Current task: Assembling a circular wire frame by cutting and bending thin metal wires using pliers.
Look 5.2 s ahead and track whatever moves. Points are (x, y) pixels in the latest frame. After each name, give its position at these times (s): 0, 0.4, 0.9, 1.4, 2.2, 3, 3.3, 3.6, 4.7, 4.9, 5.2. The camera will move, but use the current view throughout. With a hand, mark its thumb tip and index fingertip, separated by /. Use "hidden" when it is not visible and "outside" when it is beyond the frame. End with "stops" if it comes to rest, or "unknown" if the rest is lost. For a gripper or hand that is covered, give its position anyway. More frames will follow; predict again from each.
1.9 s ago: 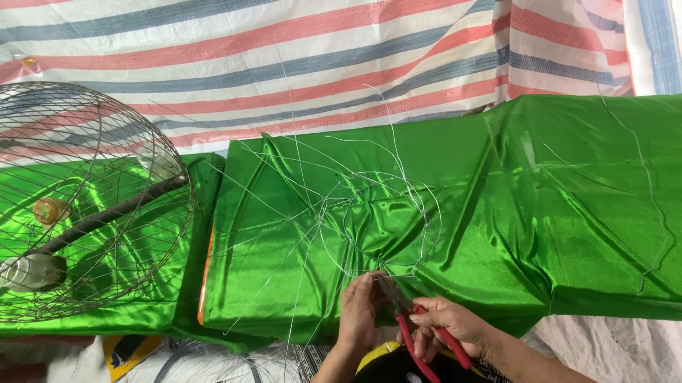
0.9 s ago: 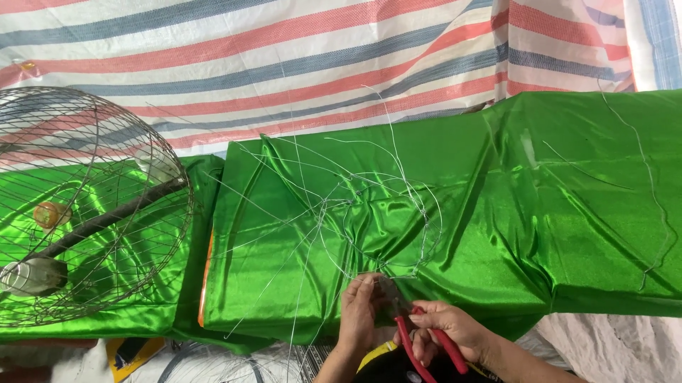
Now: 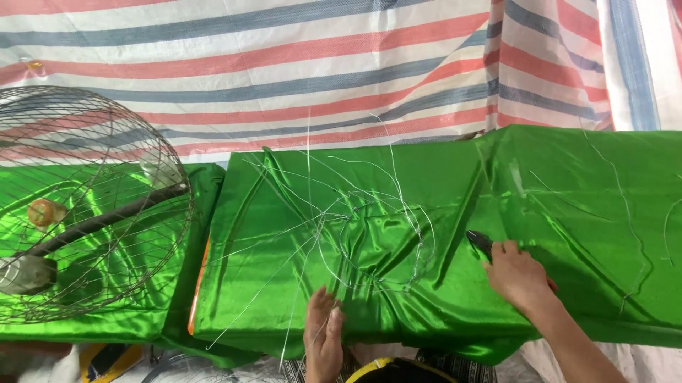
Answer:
red-handled pliers: (497, 253) (514, 268) stops
circular wire frame: (373, 238) (374, 237) (382, 241) (379, 239) (381, 235) (386, 231) (390, 231) (386, 231) (391, 229) stops
left hand: (335, 312)/(324, 287) (337, 281)/(343, 258) (352, 230)/(361, 234) (347, 244)/(352, 234) (366, 229)/(367, 231) (361, 236)/(352, 222) (361, 212)/(361, 215) (367, 214)/(360, 234) (376, 212)/(369, 209) (366, 213)/(370, 212) (372, 216)/(365, 208)
right hand: (484, 263)/(495, 251) (415, 237)/(419, 222) (410, 239)/(416, 208) (413, 234)/(413, 212) (426, 233)/(426, 231) (431, 232)/(431, 228) (436, 230)/(439, 227) (439, 232)/(443, 232) stops

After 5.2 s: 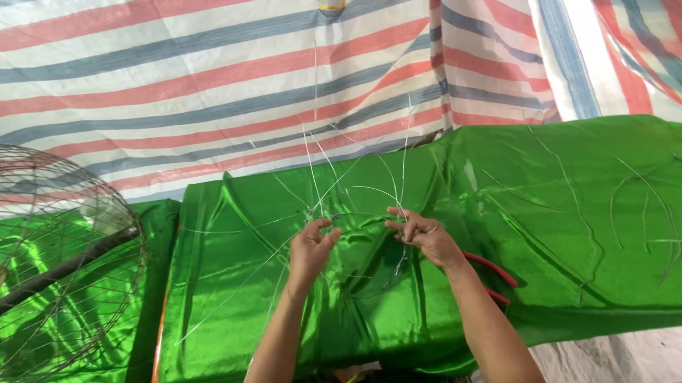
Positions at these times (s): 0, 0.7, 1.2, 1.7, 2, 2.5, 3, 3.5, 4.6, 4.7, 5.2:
left hand: (338, 235)/(331, 226) (338, 241)/(278, 217) (317, 219)/(289, 178) (301, 195)/(301, 179) (309, 200)/(304, 187) (304, 221)/(313, 204) (308, 236)/(307, 223) (296, 216)/(297, 214) (302, 212)/(300, 202) (299, 212)/(301, 206) (296, 201)/(302, 197)
right hand: (404, 241)/(409, 242) (402, 243)/(406, 245) (399, 251)/(401, 252) stops

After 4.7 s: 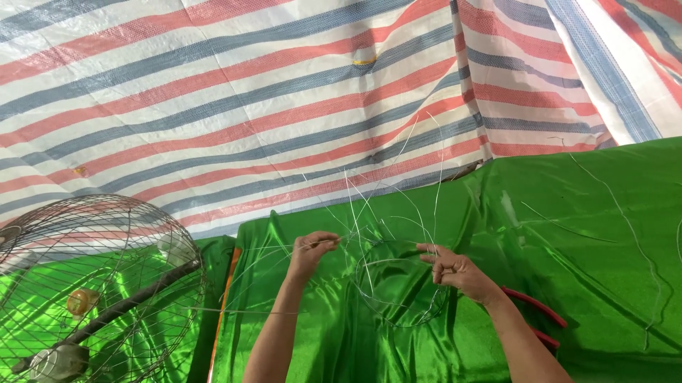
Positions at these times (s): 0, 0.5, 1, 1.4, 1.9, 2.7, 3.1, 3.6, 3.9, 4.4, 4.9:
circular wire frame: (397, 276) (398, 276) (397, 275) (395, 276) (396, 274) (394, 266) (395, 263) (400, 264) (401, 266) (406, 269) (408, 266)
left hand: (336, 243)/(337, 237) (332, 233)/(339, 229) (337, 214)/(345, 220) (344, 198)/(354, 219) (352, 236)/(351, 237) (361, 229)/(350, 219) (367, 230)/(359, 219) (365, 232)/(360, 223) (368, 236)/(363, 226) (375, 239)/(369, 229) (375, 237)/(370, 229)
right hand: (434, 283)/(434, 284) (434, 282)/(435, 284) (432, 284)/(431, 285) (431, 287)/(429, 289) (427, 285)/(424, 287) (427, 277)/(423, 279) (432, 276)/(424, 277) (432, 283)/(421, 271) (436, 291)/(427, 269) (441, 289)/(441, 276) (458, 276)/(454, 267)

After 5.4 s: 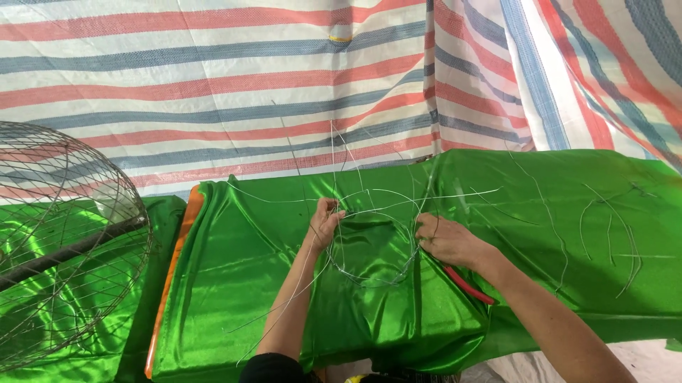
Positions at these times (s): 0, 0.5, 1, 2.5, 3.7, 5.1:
left hand: (346, 211)/(339, 203) (346, 210)/(338, 203) (344, 211)/(337, 203) (343, 211)/(334, 202) (344, 203)/(336, 196) (360, 277)/(361, 252)
right hand: (418, 236)/(420, 241) (422, 238)/(410, 243) (424, 236)/(400, 221) (413, 226)/(399, 209) (406, 224)/(405, 238) (415, 227)/(411, 240)

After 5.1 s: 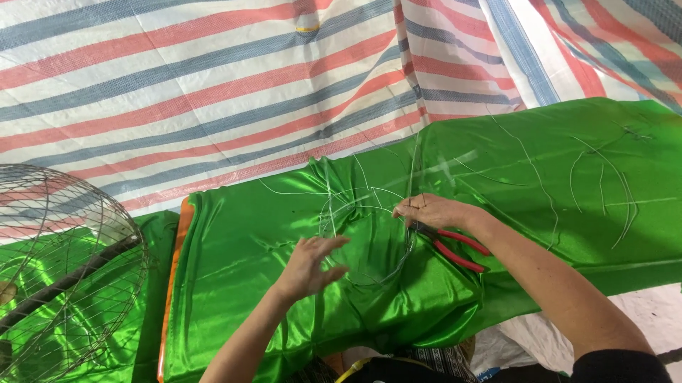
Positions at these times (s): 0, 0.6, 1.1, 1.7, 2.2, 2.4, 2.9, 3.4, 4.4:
left hand: (349, 267)/(348, 243) (344, 264)/(332, 272) (348, 266)/(330, 269) (346, 259)/(331, 264) (344, 259)/(330, 267) (346, 263)/(333, 273) (344, 252)/(339, 261) (348, 258)/(338, 266) (345, 267)/(344, 260)
right hand: (399, 210)/(398, 222) (412, 217)/(416, 229) (417, 251)/(400, 212) (397, 267)/(398, 205) (386, 256)/(399, 216) (383, 248)/(401, 215) (390, 260)/(402, 219) (412, 264)/(415, 268) (373, 278)/(367, 274)

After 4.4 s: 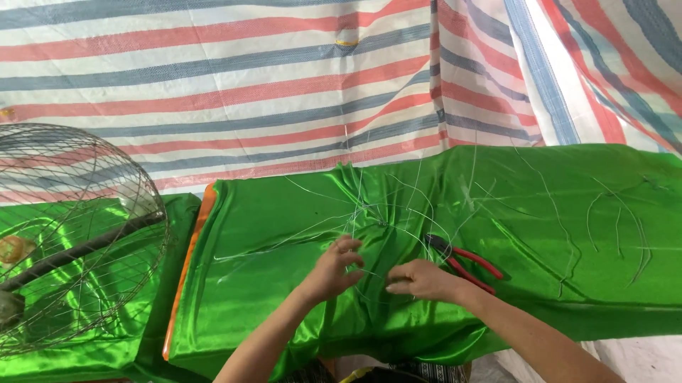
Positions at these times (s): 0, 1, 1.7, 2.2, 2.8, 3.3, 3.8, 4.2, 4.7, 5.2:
left hand: (362, 275)/(362, 268) (368, 277)/(379, 284) (350, 273)/(369, 279) (352, 272)/(372, 279) (343, 271)/(364, 280) (341, 268)/(361, 278) (337, 266)/(357, 275) (356, 274)/(367, 266) (346, 259)/(364, 261) (370, 264)/(370, 246)
right hand: (388, 289)/(381, 285) (404, 301)/(393, 281) (443, 271)/(440, 256) (418, 274)/(433, 233) (423, 267)/(435, 233) (429, 270)/(432, 242) (430, 264)/(428, 239) (427, 263)/(426, 237) (433, 262)/(431, 242) (433, 264)/(431, 242)

